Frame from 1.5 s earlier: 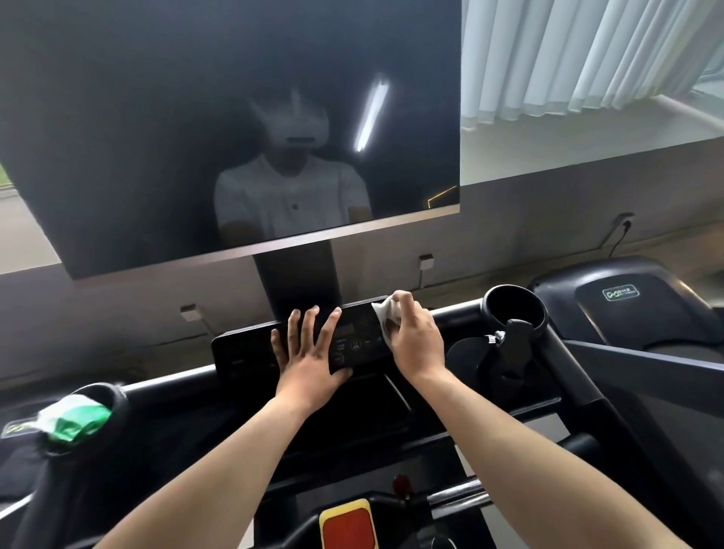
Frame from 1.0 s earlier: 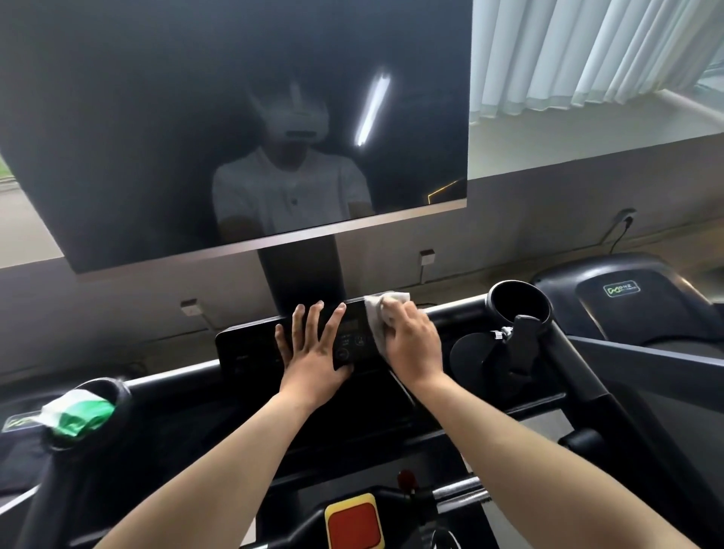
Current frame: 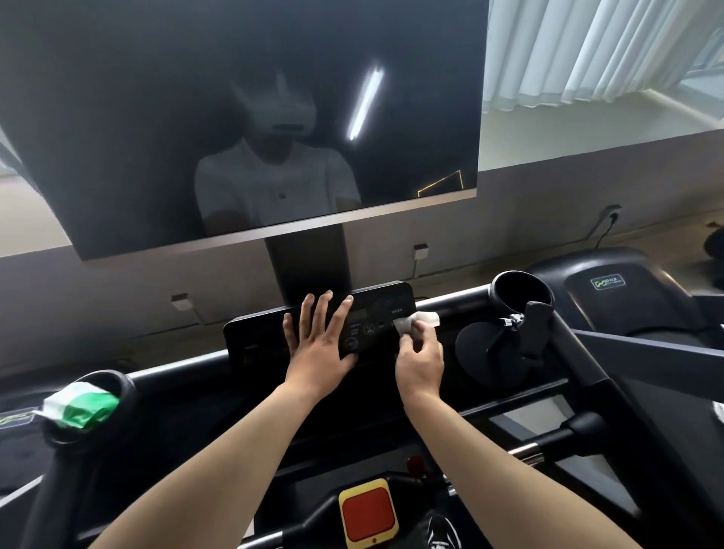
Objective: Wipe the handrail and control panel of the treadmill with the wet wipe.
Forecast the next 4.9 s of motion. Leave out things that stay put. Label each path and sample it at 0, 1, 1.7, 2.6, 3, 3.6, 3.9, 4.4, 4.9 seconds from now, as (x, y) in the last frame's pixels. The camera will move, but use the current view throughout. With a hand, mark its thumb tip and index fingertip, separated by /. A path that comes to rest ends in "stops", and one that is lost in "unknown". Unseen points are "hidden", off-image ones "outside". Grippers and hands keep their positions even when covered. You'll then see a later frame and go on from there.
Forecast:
white wet wipe: (416, 323) (341, 331) (331, 342) (319, 346) (257, 358) (382, 307) (321, 311) (330, 288) (266, 343)
left hand: (356, 351)/(347, 294) (332, 359)/(339, 303) (322, 356)/(312, 296) (268, 372)/(236, 315) (253, 381)/(232, 323) (312, 356)/(290, 303) (313, 356)/(290, 307) (300, 360)/(262, 308) (278, 375)/(235, 320)
right hand: (408, 336)/(408, 322) (339, 357)/(329, 339) (337, 356)/(324, 345) (322, 355)/(314, 353) (254, 367)/(249, 362) (391, 310)/(390, 304) (326, 327)/(319, 317) (341, 297)/(334, 292) (284, 366)/(264, 344)

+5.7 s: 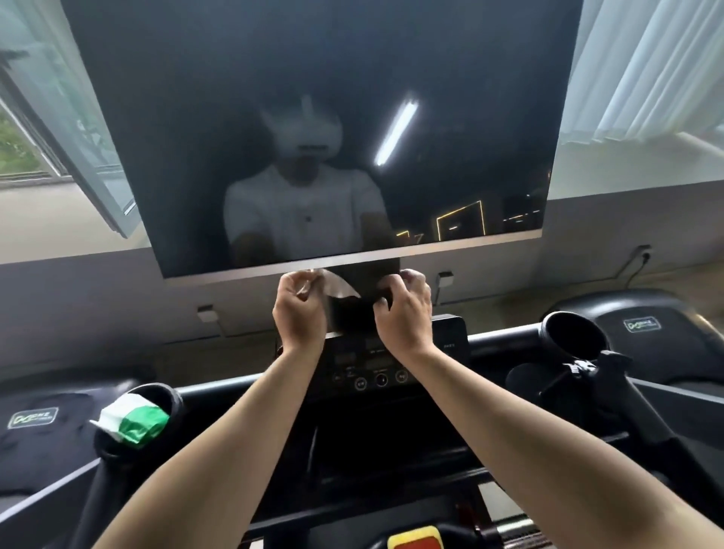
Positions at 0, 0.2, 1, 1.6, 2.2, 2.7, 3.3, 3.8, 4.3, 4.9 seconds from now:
white wet wipe: (329, 285) (343, 286) (330, 280) (368, 312) (395, 266) (387, 303) (385, 295) (356, 277) (384, 274) (362, 304)
left hand: (320, 274)/(313, 279) (332, 270)/(330, 275) (330, 283)/(335, 276) (363, 304)/(362, 302) (364, 317)/(359, 283) (365, 318)/(359, 282) (366, 318)/(356, 285) (357, 322)/(340, 292) (348, 323)/(335, 301) (346, 322)/(330, 294)
right hand: (382, 302)/(379, 289) (378, 310)/(379, 299) (380, 315)/(379, 312) (370, 312)/(368, 295) (393, 258)/(396, 264) (403, 303)/(396, 304) (402, 297)/(394, 292) (364, 268)/(363, 273) (392, 274)/(391, 268) (379, 307)/(372, 305)

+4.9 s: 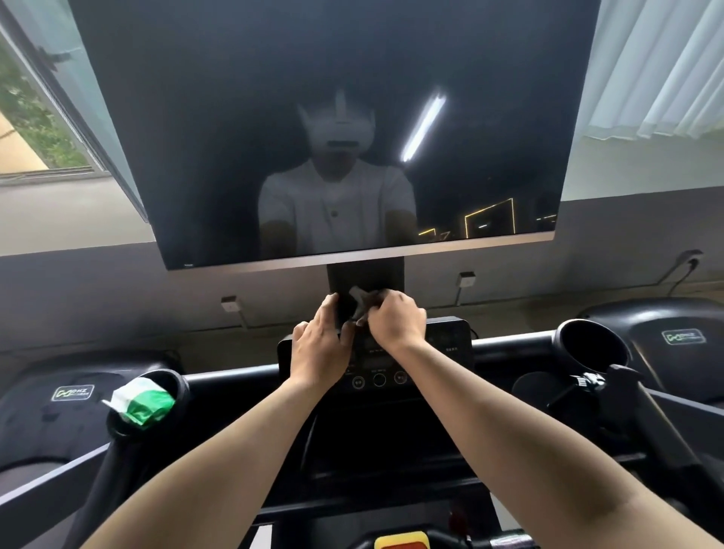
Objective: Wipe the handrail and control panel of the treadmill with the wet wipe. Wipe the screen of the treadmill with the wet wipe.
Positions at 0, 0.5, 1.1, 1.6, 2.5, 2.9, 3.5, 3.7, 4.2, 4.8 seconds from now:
white wet wipe: (363, 302) (350, 314) (342, 315) (372, 297) (172, 313) (174, 257) (111, 162) (98, 106) outside outside
left hand: (346, 320)/(332, 291) (342, 323)/(332, 292) (340, 320)/(326, 288) (343, 320)/(327, 286) (168, 308)/(161, 309) (167, 249)/(162, 248) (126, 161)/(127, 163) (104, 110)/(115, 118) outside (133, 4)/outside
right hand: (380, 306)/(375, 304) (360, 319)/(353, 319) (354, 318)/(345, 314) (382, 303)/(377, 287) (246, 323)/(235, 324) (193, 252)/(180, 246) (145, 49)/outside (138, 10)/outside outside outside

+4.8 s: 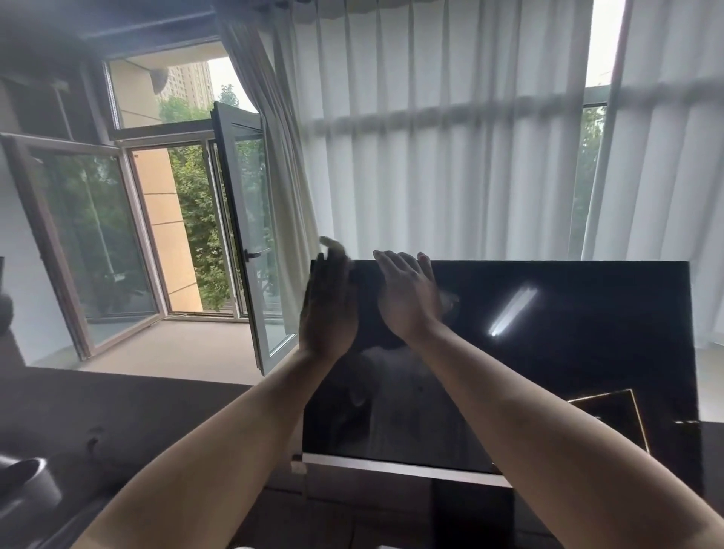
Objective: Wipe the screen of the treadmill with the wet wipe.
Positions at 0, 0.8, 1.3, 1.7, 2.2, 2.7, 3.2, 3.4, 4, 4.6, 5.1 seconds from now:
white wet wipe: (333, 249) (329, 250) (324, 249) (317, 310) (317, 347) (312, 377) (307, 448) (321, 464) (350, 466) (344, 471) (333, 467)
left hand: (346, 282)/(340, 247) (342, 279)/(330, 247) (346, 284)/(331, 245) (347, 349)/(337, 317) (335, 379)/(321, 337) (335, 408)/(313, 368) (349, 473)/(323, 429) (370, 474)/(339, 439) (366, 471)/(358, 456) (362, 470)/(354, 457) (356, 470)/(346, 457)
right hand: (390, 281)/(380, 251) (394, 286)/(381, 251) (396, 293)/(382, 258) (383, 325)/(372, 285) (371, 396)/(360, 356) (365, 457)/(349, 408) (384, 502)/(368, 449) (390, 510)/(381, 466) (428, 508)/(404, 466) (434, 502)/(408, 473) (431, 506)/(408, 474)

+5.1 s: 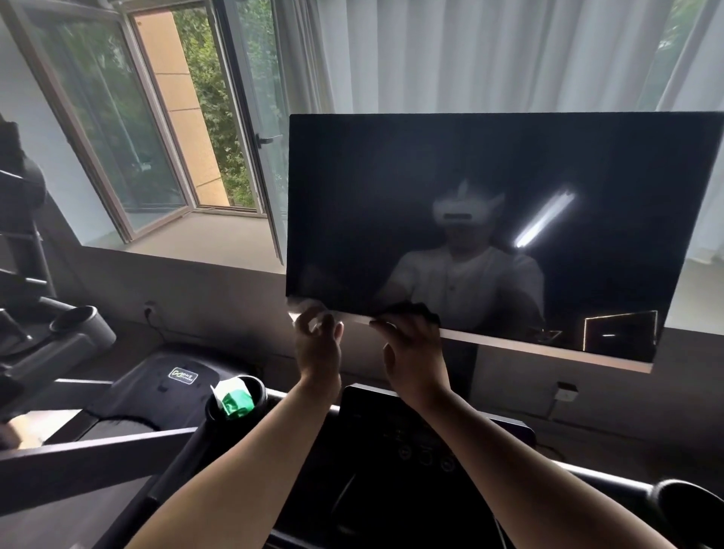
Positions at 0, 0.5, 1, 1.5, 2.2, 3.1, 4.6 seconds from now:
white wet wipe: (311, 316) (324, 319) (290, 288) (322, 288) (324, 248) (305, 149) (380, 107)
left hand: (332, 320)/(324, 310) (340, 318)/(333, 308) (317, 322)/(304, 292) (347, 329)/(336, 291) (345, 289)/(338, 254) (334, 191)/(331, 163) (381, 121)/(394, 107)
right hand: (391, 350)/(375, 325) (404, 348)/(382, 323) (396, 343)/(382, 324) (396, 339)/(382, 326) (387, 218)/(378, 183) (397, 143)/(399, 105) (442, 131)/(444, 106)

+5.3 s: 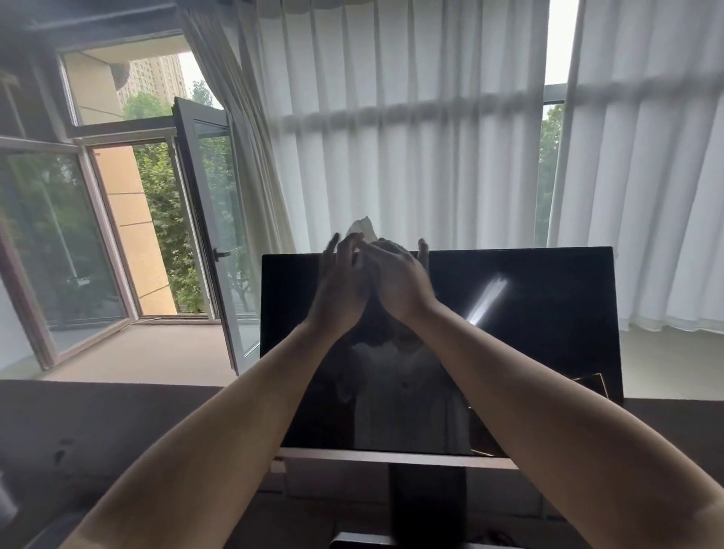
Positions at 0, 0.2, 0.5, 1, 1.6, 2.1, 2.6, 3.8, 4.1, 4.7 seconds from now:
white wet wipe: (362, 234) (380, 246) (362, 270) (388, 262) (394, 285) (348, 339) (315, 381) (330, 444) (387, 449) (414, 456)
left hand: (366, 266)/(362, 245) (324, 288)/(291, 261) (303, 305)/(274, 274) (303, 335)/(289, 302) (308, 353)/(293, 317) (312, 360)/(302, 324) (310, 387)/(300, 347) (317, 455)/(321, 411) (329, 454)/(331, 421) (342, 454)/(339, 416)
right hand: (375, 268)/(358, 246) (385, 265)/(378, 257) (353, 284)/(342, 269) (379, 285)/(379, 263) (379, 305)/(387, 281) (358, 341)/(353, 312) (324, 382)/(326, 376) (329, 456)/(337, 439) (400, 458)/(414, 453) (421, 461)/(426, 468)

